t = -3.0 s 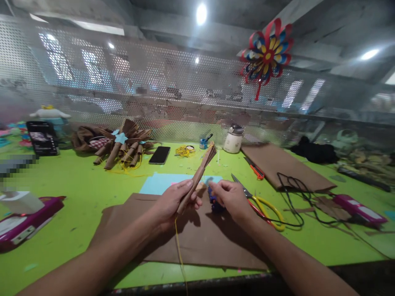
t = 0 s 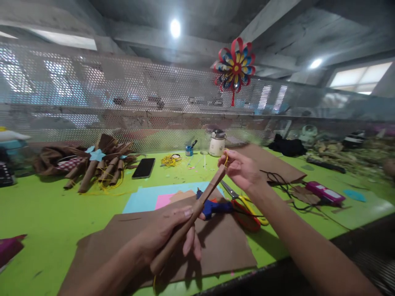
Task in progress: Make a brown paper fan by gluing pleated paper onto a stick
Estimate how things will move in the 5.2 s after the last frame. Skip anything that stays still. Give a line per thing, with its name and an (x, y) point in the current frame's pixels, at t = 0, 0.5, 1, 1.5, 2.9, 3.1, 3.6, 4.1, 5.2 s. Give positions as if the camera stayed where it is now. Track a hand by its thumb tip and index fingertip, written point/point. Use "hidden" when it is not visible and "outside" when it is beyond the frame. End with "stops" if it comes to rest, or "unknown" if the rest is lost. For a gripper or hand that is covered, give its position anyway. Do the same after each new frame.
pleated brown paper fan with yellow string: (195, 212) (184, 193) (161, 181) (153, 170) (152, 171) (152, 170) (153, 173) (146, 173) (147, 176)
left hand: (192, 209)/(204, 220) (182, 195)/(193, 200) (166, 182)/(171, 181) (155, 179)/(164, 177) (154, 179)/(162, 175) (154, 178)/(163, 175) (152, 179)/(164, 180) (146, 176)/(152, 177) (147, 178)/(156, 177)
right hand: (227, 153)/(227, 151) (257, 140)/(254, 137) (263, 185)/(241, 190) unknown

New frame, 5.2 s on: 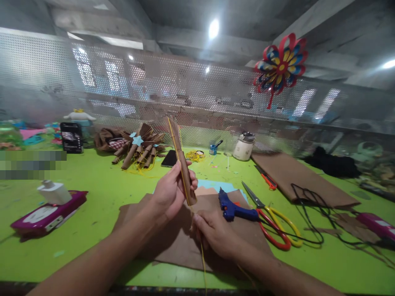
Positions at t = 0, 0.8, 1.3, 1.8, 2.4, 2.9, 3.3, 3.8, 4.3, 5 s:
pleated brown paper fan with yellow string: (182, 162) (180, 166) (174, 164) (167, 159) (174, 161) (178, 160) (172, 158) (178, 166) (178, 170) (178, 171)
left hand: (182, 164)/(189, 165) (179, 164)/(186, 166) (173, 161)/(181, 163) (166, 157)/(175, 159) (174, 163)/(181, 166) (179, 164)/(185, 167) (176, 162)/(182, 166) (179, 166)/(184, 171) (180, 168)/(183, 171) (181, 170)/(185, 173)
right hand: (193, 215)/(192, 236) (209, 215)/(221, 232) outside (254, 289)/(237, 273) (175, 210)/(175, 194) (198, 207)/(196, 201) (192, 202)/(193, 182) (191, 207)/(190, 199) (193, 201)/(190, 196) (196, 203)/(193, 205)

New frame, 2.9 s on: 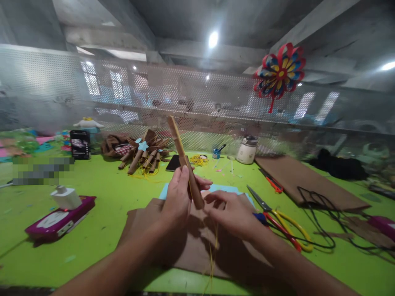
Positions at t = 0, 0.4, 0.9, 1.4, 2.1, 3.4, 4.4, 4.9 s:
pleated brown paper fan with yellow string: (185, 164) (180, 161) (186, 169) (185, 173) (186, 174) (239, 182) (221, 224) (201, 222)
left hand: (187, 167)/(193, 170) (184, 165)/(190, 169) (187, 169)/(192, 173) (187, 171)/(190, 174) (188, 173)/(192, 176) (214, 183)/(217, 168) (221, 241)/(222, 234) (211, 226)/(205, 230)
right hand: (206, 210)/(203, 204) (200, 205)/(200, 185) (199, 209)/(198, 202) (201, 203)/(197, 199) (204, 205)/(201, 208) (278, 221)/(272, 229) (285, 241)/(285, 257) (296, 219)/(292, 218)

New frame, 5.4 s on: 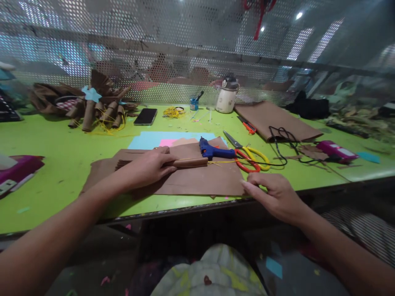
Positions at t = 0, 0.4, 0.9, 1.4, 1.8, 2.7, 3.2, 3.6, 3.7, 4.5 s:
pleated brown paper fan with yellow string: (167, 164) (165, 164) (163, 164) (162, 166) (163, 167) (160, 169) (160, 167) (157, 166) (158, 166) (154, 168)
stack of large brown paper sheets: (176, 178) (176, 178) (176, 178) (179, 174) (184, 175) (181, 171) (184, 162) (184, 156) stops
light blue paper sheet: hidden hidden hidden (214, 186) (214, 186) (207, 179) (211, 181) (207, 165) stops
left hand: (177, 166)/(175, 167) (174, 168)/(176, 165) (177, 169)/(178, 157) (187, 182)/(195, 167) (186, 174)/(183, 176) (194, 181)/(190, 173) (194, 172)/(190, 173) (185, 166)/(181, 174) (184, 165)/(180, 174) (185, 169)/(182, 175)
right hand: (244, 184)/(253, 195) (243, 195)/(241, 190) (242, 188)/(236, 189) (240, 161)/(236, 162) (232, 194)/(225, 196) (225, 163)/(220, 167) (222, 159)/(231, 166) (237, 166)/(238, 171) (243, 166)/(244, 172) (244, 157)/(243, 159)

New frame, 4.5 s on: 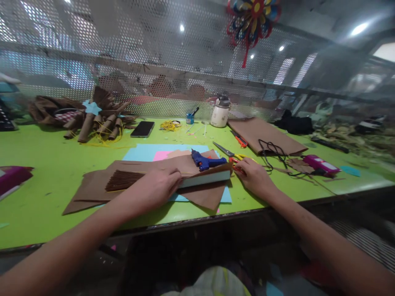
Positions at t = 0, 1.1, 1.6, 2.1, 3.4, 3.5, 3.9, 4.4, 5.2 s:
pleated brown paper fan with yellow string: (148, 180) (148, 177) (153, 175) (151, 177) (146, 174) (145, 173) hidden hidden (165, 170)
stack of large brown paper sheets: (179, 169) (178, 168) (179, 165) (179, 171) (178, 160) (177, 159) (178, 152) (176, 156) (153, 181)
light blue paper sheet: (202, 179) (200, 171) (201, 183) (201, 183) (198, 163) (197, 161) (188, 159) (180, 165) (120, 205)
small brown paper strip: hidden hidden hidden hidden (162, 191) (162, 191) (162, 190) (153, 203) (214, 143)
left hand: (179, 182)/(176, 188) (179, 183)/(184, 177) (183, 193)/(183, 176) (177, 180)/(183, 177) (183, 168)/(178, 173) (182, 167)/(179, 170) (182, 163)/(177, 166) (181, 167)/(176, 169) (177, 171)/(178, 168)
right hand: (237, 170)/(237, 172) (228, 160)/(218, 163) (225, 155)/(224, 161) (236, 158)/(235, 152) (224, 154)/(221, 154) (226, 161)/(224, 163) (201, 186)/(200, 184) (187, 195)/(185, 196) (229, 160)/(220, 159)

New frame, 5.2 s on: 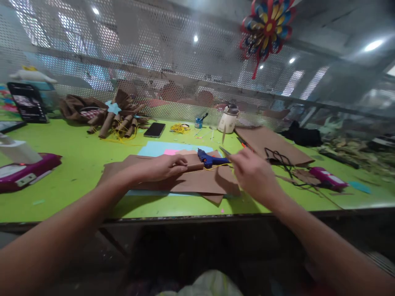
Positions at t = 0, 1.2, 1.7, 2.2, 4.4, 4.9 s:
pleated brown paper fan with yellow string: (176, 168) hidden (183, 156) (185, 157) hidden (174, 174)
small brown paper strip: (223, 146) (174, 196) (167, 198) (188, 181) (188, 185) (188, 190)
right hand: (237, 163)/(228, 161) (202, 201)/(196, 206) (203, 186)/(195, 184) (216, 188)/(210, 187) (189, 194)/(192, 191) (213, 171)/(207, 167)

